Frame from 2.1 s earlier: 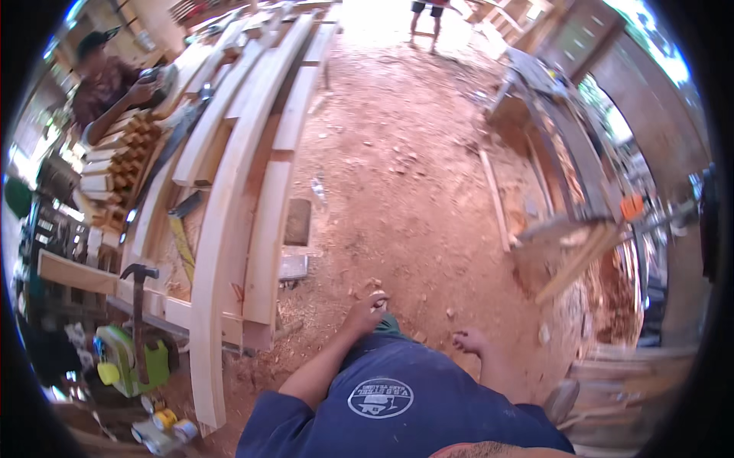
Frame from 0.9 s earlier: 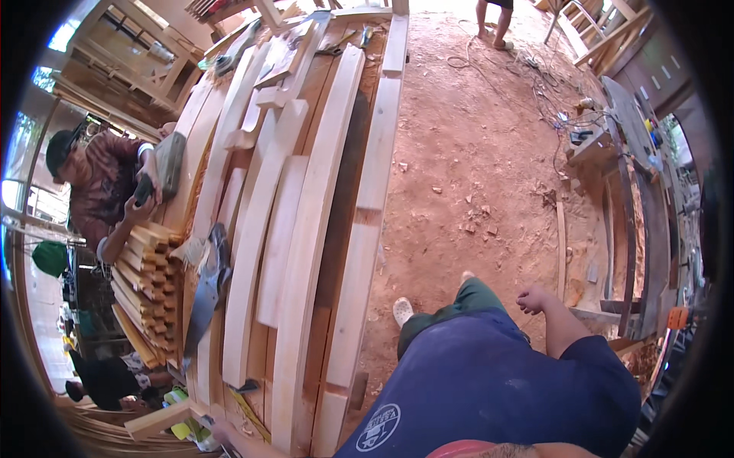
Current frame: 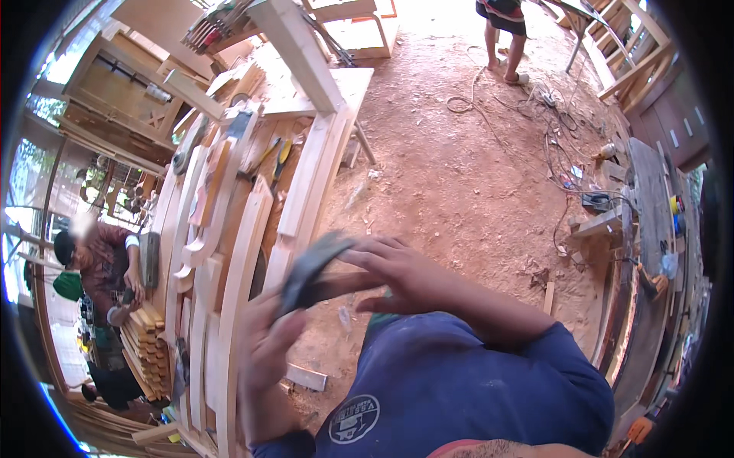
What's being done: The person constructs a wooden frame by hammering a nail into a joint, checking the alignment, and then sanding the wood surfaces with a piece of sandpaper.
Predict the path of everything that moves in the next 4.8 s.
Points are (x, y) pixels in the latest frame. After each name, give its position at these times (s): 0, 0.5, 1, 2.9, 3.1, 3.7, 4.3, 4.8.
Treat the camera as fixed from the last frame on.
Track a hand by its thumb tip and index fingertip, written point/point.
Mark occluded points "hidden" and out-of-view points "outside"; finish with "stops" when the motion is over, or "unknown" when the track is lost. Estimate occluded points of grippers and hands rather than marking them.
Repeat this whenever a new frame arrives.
claw hammer with wooden handle: (327, 286) (477, 157) (425, 100) (425, 122) (456, 123) (440, 151) (404, 132) (386, 105)
large steel nail: hidden (405, 163) hidden (305, 164) (315, 151) (330, 105) (319, 99) (323, 100)
left hand: (288, 320)/(293, 318) (405, 160)/(411, 157) (328, 128)/(325, 125) (298, 160)/(288, 158) (315, 151)/(309, 148) (329, 107)/(332, 103) (321, 103)/(320, 101) (324, 103)/(324, 100)
right hand: (362, 309)/(346, 269) (477, 177)/(488, 179) (437, 121)/(444, 119) (441, 143)/(425, 130) (467, 143)/(459, 130) (437, 172)/(442, 158) (395, 158)/(404, 140) (371, 139)/(386, 110)

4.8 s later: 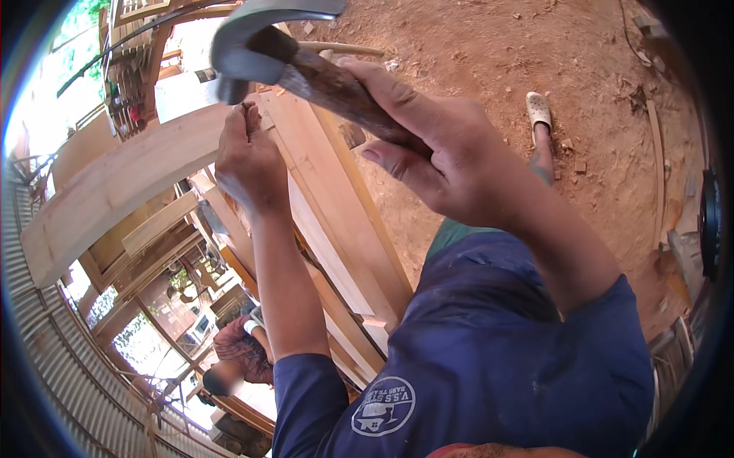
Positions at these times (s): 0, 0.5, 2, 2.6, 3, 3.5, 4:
claw hammer with wooden handle: (333, 89) (295, 75) (352, 91) (317, 100) (325, 57) (367, 59) (463, 72)
large steel nail: (247, 110) (244, 106) (249, 109) (253, 108) (254, 108) (261, 102) (223, 154)
left hand: (253, 112)/(248, 108) (254, 112)/(248, 106) (254, 113)/(249, 106) (256, 115)/(251, 109) (256, 113)/(252, 105) (262, 117)/(260, 107) (221, 123)/(220, 119)
right hand: (376, 152)/(349, 67) (346, 127)/(309, 39) (384, 143)/(365, 57) (351, 151)/(322, 69) (356, 127)/(337, 23) (368, 123)/(350, 49) (466, 113)/(467, 57)

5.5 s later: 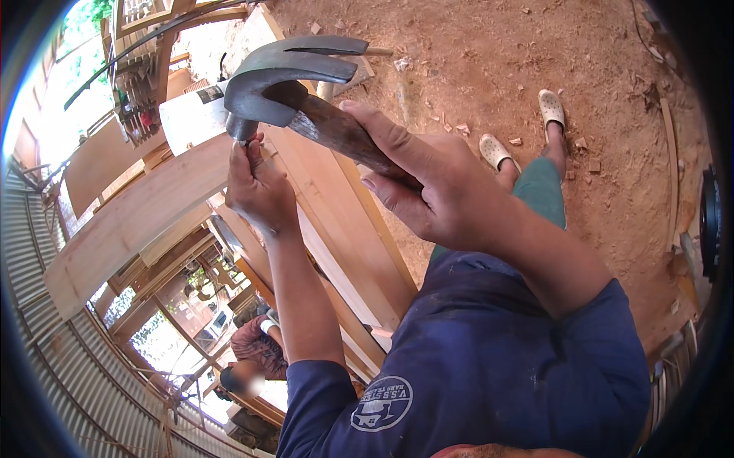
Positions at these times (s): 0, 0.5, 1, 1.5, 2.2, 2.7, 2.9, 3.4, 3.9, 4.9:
claw hammer with wooden handle: (335, 128) (319, 143) (321, 130) (336, 129) (311, 151) (313, 137) (313, 146) (330, 119) (308, 132) (553, 80)
left hand: (251, 142)/(249, 134) (252, 150)/(253, 141) (254, 146)/(258, 133) (247, 148)/(250, 134) (250, 152)/(251, 141) (253, 153)/(252, 139) (252, 152)/(251, 139) (257, 145)/(259, 134) (254, 149)/(256, 132) (451, 150)/(455, 125)
right hand: (381, 188)/(351, 96) (367, 187)/(332, 116) (369, 174)/(333, 104) (376, 178)/(350, 104) (362, 195)/(324, 116) (370, 180)/(332, 118) (366, 188)/(329, 116) (365, 176)/(338, 88) (376, 168)/(350, 91) (563, 109)/(555, 63)

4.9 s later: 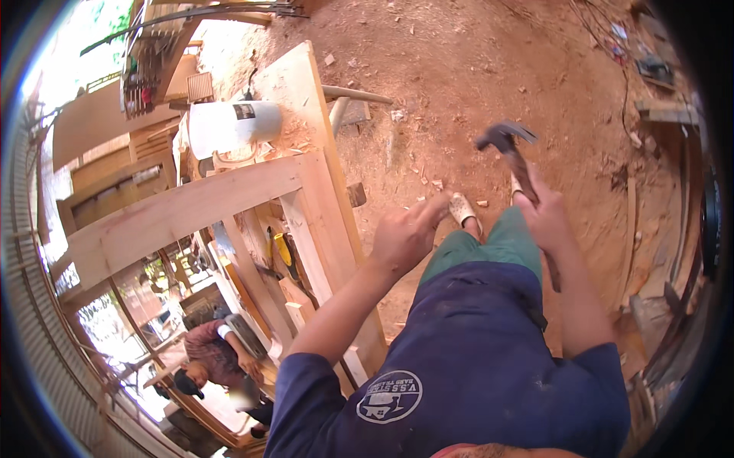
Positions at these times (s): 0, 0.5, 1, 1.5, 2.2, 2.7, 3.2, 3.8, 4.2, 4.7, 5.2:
claw hammer with wooden handle: (521, 174) (510, 118) (423, 93) (339, 74) (305, 89) (274, 90) (238, 31) (263, 109) (273, 45) (321, 69) (295, 84)
large steel nail: hidden hidden hidden (263, 157) (277, 154) (281, 156) (283, 156) (273, 150) (267, 146) (269, 165) (280, 158)
left hand: (433, 215)/(441, 198) (316, 203)/(297, 215) (273, 240)/(266, 233) (264, 159)/(266, 152) (278, 161)/(277, 151) (284, 162)/(282, 154) (284, 163)/(281, 155) (289, 163)/(288, 157) (267, 146)/(269, 136) (277, 154)/(282, 148) (283, 162)/(283, 156)
right hand: (522, 197)/(527, 162) (520, 143)/(514, 103) (439, 108)/(425, 80) (357, 82)/(337, 61) (322, 109)/(300, 72) (294, 103)/(272, 78) (245, 68)/(238, 35) (290, 101)/(260, 83) (284, 61)/(269, 31) (326, 88)/(327, 57) (309, 103)/(291, 65)

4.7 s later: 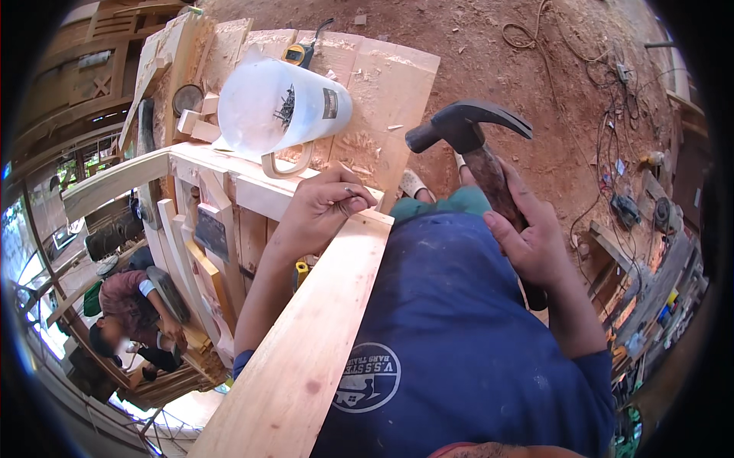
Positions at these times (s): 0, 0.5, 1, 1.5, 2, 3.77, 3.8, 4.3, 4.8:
claw hammer with wooden handle: (490, 177) (476, 195) (478, 172) (472, 159) (463, 182) (491, 178) (490, 179) (484, 175) (482, 173)
large steel nail: (343, 210) (361, 209) (366, 208) (358, 201) (369, 209) (355, 204) stops
left hand: (362, 204)/(368, 197) (364, 217)/(368, 209) (365, 219)/(369, 215) (365, 213)/(368, 208) (368, 219)/(370, 213) stops
right hand: (492, 219)/(498, 163) (481, 237)/(485, 167) (495, 238)/(498, 142) (484, 223)/(476, 139) (479, 234)/(468, 150) (494, 215)/(497, 159) (492, 217)/(496, 160) (487, 216)/(491, 147) (488, 223)/(491, 147)

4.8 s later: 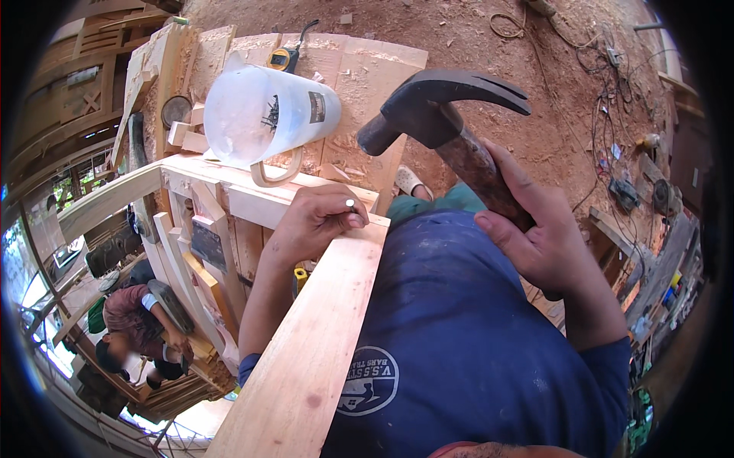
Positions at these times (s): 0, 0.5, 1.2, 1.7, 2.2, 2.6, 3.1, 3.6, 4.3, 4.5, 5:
claw hammer with wooden handle: (476, 169) (465, 173) (556, 113) (527, 128) (498, 168) (475, 174) (439, 210) (497, 159) (494, 168) (493, 172) (641, 111)
large steel nail: (352, 207) (357, 211) (359, 212) (334, 173) (358, 207) (354, 209) (359, 212) stops
left hand: (361, 222)/(359, 216) (359, 225)/(361, 220) (363, 226)/(362, 222) (339, 188)/(344, 183) (358, 210)/(363, 204) (360, 214)/(360, 211) (362, 224)/(362, 216) (363, 221)/(366, 214) (360, 214)/(362, 210) (364, 217)/(364, 212) (365, 219)/(366, 213)
right hand: (484, 221)/(483, 142) (479, 234)/(467, 144) (519, 207)/(532, 95) (514, 192)/(530, 96) (500, 204)/(506, 145) (483, 217)/(485, 144) (477, 252)/(455, 178) (503, 231)/(502, 141) (504, 223)/(506, 144) (500, 231)/(502, 149) (513, 217)/(526, 129)

